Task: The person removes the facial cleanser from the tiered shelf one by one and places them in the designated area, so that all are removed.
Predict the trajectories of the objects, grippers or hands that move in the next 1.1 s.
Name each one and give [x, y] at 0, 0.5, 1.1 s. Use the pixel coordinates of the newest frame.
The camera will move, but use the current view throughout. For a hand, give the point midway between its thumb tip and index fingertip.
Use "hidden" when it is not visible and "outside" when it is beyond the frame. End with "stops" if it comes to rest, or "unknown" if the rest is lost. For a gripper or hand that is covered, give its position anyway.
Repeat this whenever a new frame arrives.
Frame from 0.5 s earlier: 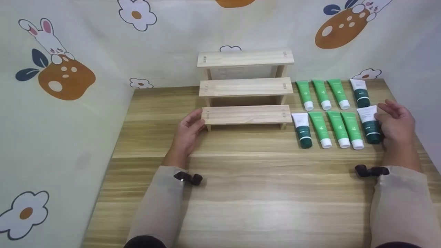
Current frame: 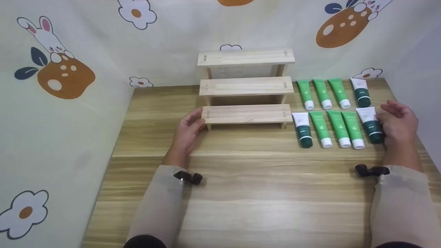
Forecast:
right hand: [380, 109] [379, 93] [353, 92]

